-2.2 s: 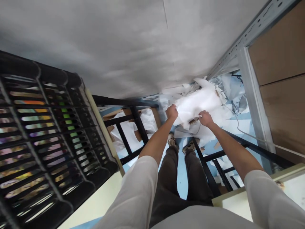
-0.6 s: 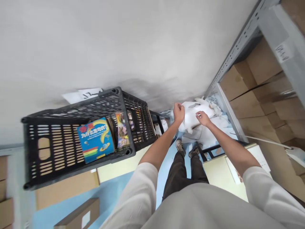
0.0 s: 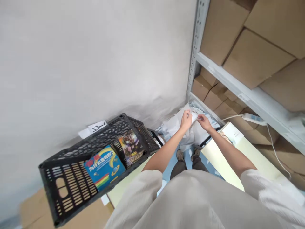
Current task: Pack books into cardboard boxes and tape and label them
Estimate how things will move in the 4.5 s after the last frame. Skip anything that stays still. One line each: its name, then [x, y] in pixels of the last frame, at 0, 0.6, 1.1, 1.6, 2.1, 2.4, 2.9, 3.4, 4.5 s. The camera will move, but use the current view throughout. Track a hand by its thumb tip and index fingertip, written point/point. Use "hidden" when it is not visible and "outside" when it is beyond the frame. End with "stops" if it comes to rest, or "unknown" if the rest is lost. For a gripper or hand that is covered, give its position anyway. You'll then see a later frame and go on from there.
white foam wrapping sheet: [192, 128] [210, 130] [227, 153] [222, 150] [219, 146] [220, 146] [236, 161] [243, 177] [213, 151]
left hand: [190, 116]/[190, 115] [226, 145]/[226, 145] [229, 158]/[231, 158] [211, 148]/[214, 145] [207, 141]/[206, 136] [218, 145]/[217, 139] [224, 158]/[228, 158] [226, 168]/[228, 166] [208, 150]/[210, 146]
right hand: [196, 119]/[197, 117] [230, 136]/[229, 139] [242, 162]/[241, 161] [240, 159]/[239, 153] [219, 148]/[217, 145] [221, 142]/[219, 144] [252, 167]/[249, 168] [262, 197]/[262, 190] [228, 175]/[228, 168]

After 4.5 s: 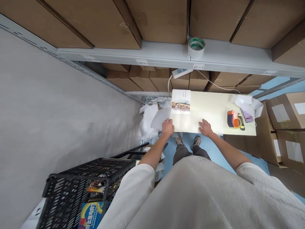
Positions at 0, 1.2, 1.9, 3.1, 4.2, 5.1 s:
white foam wrapping sheet: [180, 122] [187, 122] [187, 122] [201, 123] [191, 120] [190, 121]
white book with illustrated cover: [181, 102] [181, 102] [187, 91] [196, 118] stops
left hand: [172, 126]/[172, 121] [182, 125]/[183, 114] [182, 123]/[181, 113] [204, 134]/[208, 126] [191, 121]/[193, 117] [189, 126]/[192, 121]
right hand: [200, 128]/[199, 123] [186, 105]/[187, 105] [196, 95]/[195, 94] [216, 128]/[220, 126] [199, 125]/[198, 121] [197, 129]/[193, 126]

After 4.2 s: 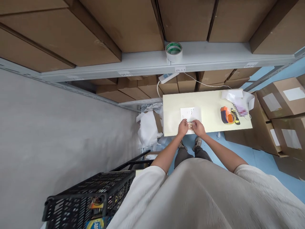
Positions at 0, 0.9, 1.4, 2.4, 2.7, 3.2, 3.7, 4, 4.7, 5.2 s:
white foam wrapping sheet: [186, 122] [185, 123] [186, 123] [187, 120] [184, 121] [182, 121] [182, 121] [182, 121] [193, 120] [197, 118]
white book with illustrated cover: [191, 120] [191, 120] [191, 120] [200, 117] [195, 117] [189, 119] [188, 120] [188, 120] [199, 119] [203, 116]
left hand: [186, 123]/[187, 118] [183, 128]/[187, 123] [185, 128]/[187, 124] [197, 117]/[199, 121] [188, 116]/[194, 122] [186, 124]/[184, 122] [183, 125]/[182, 123] [182, 127]/[181, 123] [193, 126]/[192, 122] [196, 122]/[197, 121]
right hand: [194, 126]/[192, 122] [192, 130]/[189, 127] [198, 123]/[199, 123] [200, 120]/[203, 120] [193, 121]/[197, 121] [187, 119]/[188, 124] [183, 123]/[184, 126] [194, 123]/[194, 123] [207, 121]/[210, 119] [208, 115]/[209, 116]

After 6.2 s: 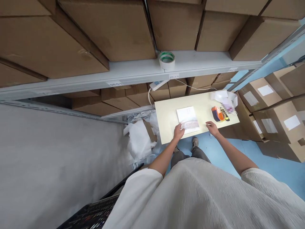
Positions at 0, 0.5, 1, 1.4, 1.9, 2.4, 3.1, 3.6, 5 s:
black and yellow utility knife: [224, 114] [225, 113] [223, 113] [228, 113] [212, 112] [186, 119] [180, 122] [186, 136] [218, 62]
left hand: [183, 129]/[182, 124] [186, 127]/[185, 123] [188, 130]/[187, 127] [188, 129]/[187, 125] [179, 131]/[178, 127] [170, 138]/[170, 132] [169, 139]/[169, 133] [168, 139]/[169, 133] [171, 133]/[170, 128]
right hand: [206, 125]/[205, 124] [227, 118]/[226, 116] [223, 118]/[223, 116] [227, 115]/[229, 114] [214, 117]/[211, 115] [187, 120]/[191, 123] [182, 123]/[184, 125] [188, 136]/[192, 139] [222, 68]/[220, 63]

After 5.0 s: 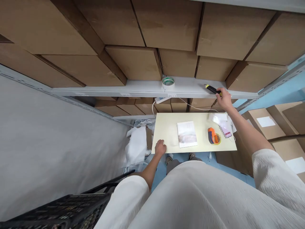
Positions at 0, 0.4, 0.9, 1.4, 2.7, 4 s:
white foam wrapping sheet: [186, 134] [186, 134] [188, 134] [187, 135] [170, 137] [165, 125]
white book with illustrated cover: [187, 134] [187, 134] [188, 134] [187, 134] [169, 136] [165, 125]
left hand: [163, 146]/[164, 141] [173, 145]/[173, 140] [178, 140]/[179, 135] [183, 142]/[182, 136] [161, 143]/[161, 140] [161, 139]/[161, 132]
right hand: [216, 95]/[216, 91] [215, 90]/[213, 86] [196, 133]/[194, 131] [193, 135]/[195, 136] unknown

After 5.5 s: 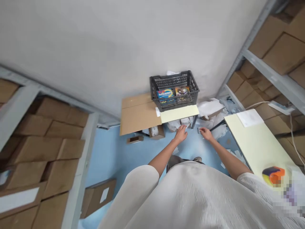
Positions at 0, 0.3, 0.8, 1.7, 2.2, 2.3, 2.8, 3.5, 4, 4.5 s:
flattened cardboard box: [140, 114] [140, 114] [138, 113] [134, 112] [130, 105] [131, 101] [180, 99] [245, 131] [245, 124] [242, 126]
left hand: [186, 133]/[187, 126] [160, 138]/[162, 132] [135, 138]/[138, 132] [123, 131]/[128, 124] [114, 130]/[118, 119] [116, 128]/[119, 116] [161, 125]/[167, 114] [224, 135]/[232, 133] [226, 124]/[232, 125] [221, 123]/[226, 123]
right hand: [200, 131]/[199, 131] [176, 133]/[175, 132] [151, 133]/[151, 130] [141, 125]/[137, 120] [134, 118]/[127, 113] [137, 116]/[128, 111] [186, 125]/[181, 115] [242, 154]/[243, 142] [237, 142]/[239, 135] [232, 141]/[235, 138]

